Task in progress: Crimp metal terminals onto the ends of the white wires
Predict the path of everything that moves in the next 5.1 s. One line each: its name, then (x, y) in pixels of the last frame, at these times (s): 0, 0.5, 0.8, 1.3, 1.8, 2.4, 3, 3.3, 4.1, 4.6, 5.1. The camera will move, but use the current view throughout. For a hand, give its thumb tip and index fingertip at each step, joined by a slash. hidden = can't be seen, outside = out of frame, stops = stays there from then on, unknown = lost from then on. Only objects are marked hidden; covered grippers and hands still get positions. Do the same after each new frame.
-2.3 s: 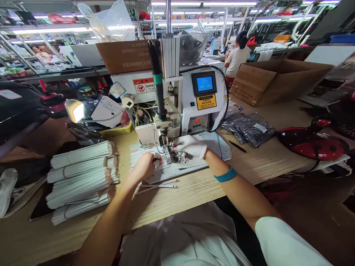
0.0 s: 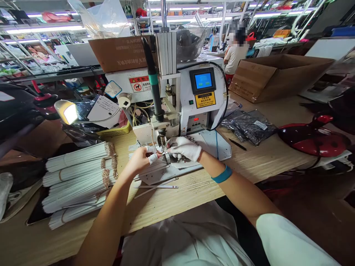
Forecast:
white wire: (151, 155) (144, 154) (129, 159) (159, 187) stops
left hand: (160, 157)/(158, 158) (155, 155)/(150, 161) (137, 163)/(133, 169) (161, 186)/(165, 187) (151, 161)/(153, 163) (147, 162)/(152, 164) (160, 162)/(154, 165) (161, 158)/(153, 161) (160, 156)/(155, 160) stops
right hand: (167, 150)/(167, 147) (158, 179)/(156, 169) (156, 175)/(152, 166) (190, 164)/(186, 165) (175, 150)/(172, 149) (179, 146)/(175, 147) (175, 145)/(174, 143) (176, 145)/(172, 145) (166, 151)/(167, 148) stops

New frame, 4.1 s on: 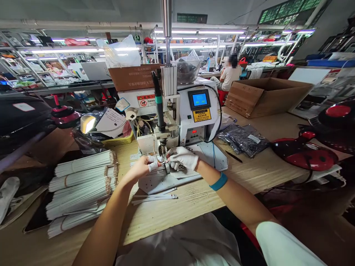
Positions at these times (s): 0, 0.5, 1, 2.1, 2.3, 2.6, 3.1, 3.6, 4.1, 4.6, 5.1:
white wire: (151, 164) (152, 164) (152, 163) (152, 163) (152, 163) (152, 163) (152, 163) (152, 176) (156, 195) hidden hidden
left hand: (161, 165)/(155, 169) (162, 166)/(157, 169) (161, 166)/(157, 168) (162, 165)/(154, 168) (161, 165)/(155, 169) (161, 165)/(154, 169) (162, 165)/(153, 169) (157, 178)/(158, 178) (151, 175)/(156, 175) (154, 170)/(155, 172) (161, 165)/(155, 169)
right hand: (167, 160)/(167, 157) (168, 162)/(167, 158) (167, 162)/(166, 157) (167, 161)/(167, 158) (167, 162)/(168, 158) (167, 161)/(167, 158) (167, 161)/(167, 158) (178, 154)/(176, 153) (174, 158)/(173, 158) (171, 158)/(170, 156) (168, 161)/(166, 158)

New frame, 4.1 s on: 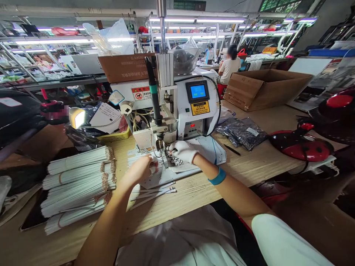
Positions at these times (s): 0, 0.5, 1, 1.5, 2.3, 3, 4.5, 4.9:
white wire: hidden (148, 161) (149, 158) (151, 159) (150, 158) (155, 187) hidden hidden
white wire: hidden hidden hidden hidden hidden (149, 166) (151, 158) (150, 159)
left hand: (149, 170)/(155, 170) (152, 166)/(153, 168) (159, 160)/(153, 165) (159, 161)/(152, 164) (159, 160)/(153, 163) (151, 171)/(153, 172) (160, 160)/(154, 163) (160, 160)/(153, 163)
right hand: (172, 152)/(171, 153) (169, 152)/(168, 150) (166, 156)/(164, 153) (166, 156)/(164, 152) (165, 157)/(165, 153) (172, 151)/(170, 151) (165, 157)/(165, 152) (166, 156)/(166, 151)

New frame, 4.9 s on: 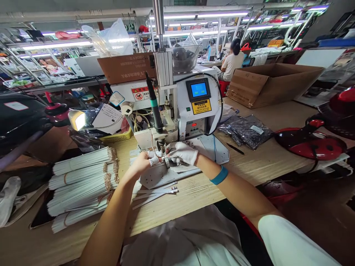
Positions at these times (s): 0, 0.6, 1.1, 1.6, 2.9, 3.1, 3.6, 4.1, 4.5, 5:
white wire: (151, 159) (157, 188) hidden hidden hidden hidden hidden hidden hidden hidden
white wire: hidden hidden (150, 160) (150, 159) (152, 158) (152, 159) (151, 172) (156, 187) hidden hidden
left hand: (161, 160)/(154, 163) (151, 168)/(155, 167) (153, 163)/(155, 165) (160, 160)/(156, 164) (162, 161)/(155, 164) (162, 161)/(155, 164) (158, 176)/(158, 177) (154, 163)/(156, 163) stops
right hand: (167, 155)/(167, 151) (174, 148)/(172, 148) (175, 147)/(172, 146) (172, 148)/(170, 149) (166, 156)/(166, 152) (165, 157)/(166, 151) (175, 160)/(172, 159) (177, 150)/(173, 150) (175, 155)/(176, 153) (169, 154)/(169, 152)

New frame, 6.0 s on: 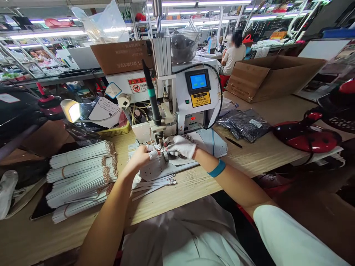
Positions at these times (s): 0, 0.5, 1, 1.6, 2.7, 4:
white wire: (151, 152) (151, 152) (149, 162) (155, 178) hidden hidden
white wire: hidden hidden hidden (149, 156) (151, 151) (156, 178)
left hand: (159, 153)/(154, 157) (161, 153)/(155, 156) (156, 163)/(157, 162) (152, 158)/(155, 160) (160, 154)/(154, 156) (152, 158)/(153, 157)
right hand: (165, 150)/(164, 145) (165, 149)/(165, 145) (177, 148)/(174, 147) (172, 149)/(174, 147) (166, 149)/(165, 145) (178, 139)/(176, 137)

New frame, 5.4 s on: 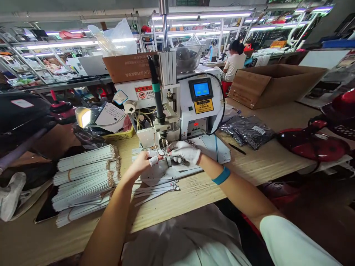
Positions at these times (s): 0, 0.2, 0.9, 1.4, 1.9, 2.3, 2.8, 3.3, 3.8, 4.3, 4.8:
white wire: (152, 158) (152, 158) (154, 157) (154, 157) (154, 170) (157, 174) (154, 172) (154, 163) (151, 154) (149, 157) (151, 159)
left hand: (162, 160)/(156, 164) (163, 159)/(158, 163) (162, 159)/(157, 163) (163, 159)/(158, 162) (156, 176)/(159, 176) (159, 179)/(162, 181) (164, 175)/(166, 176) (166, 164)/(161, 169) (163, 153)/(158, 158) (161, 156)/(155, 161) (162, 158)/(158, 161)
right hand: (169, 155)/(168, 152) (169, 155)/(168, 152) (169, 156)/(169, 151) (169, 156)/(169, 152) (179, 156)/(176, 155) (181, 152)/(178, 152) (171, 164)/(172, 166) (171, 158)/(175, 162) (170, 149)/(168, 149) (175, 149)/(175, 151) (177, 150)/(174, 150)

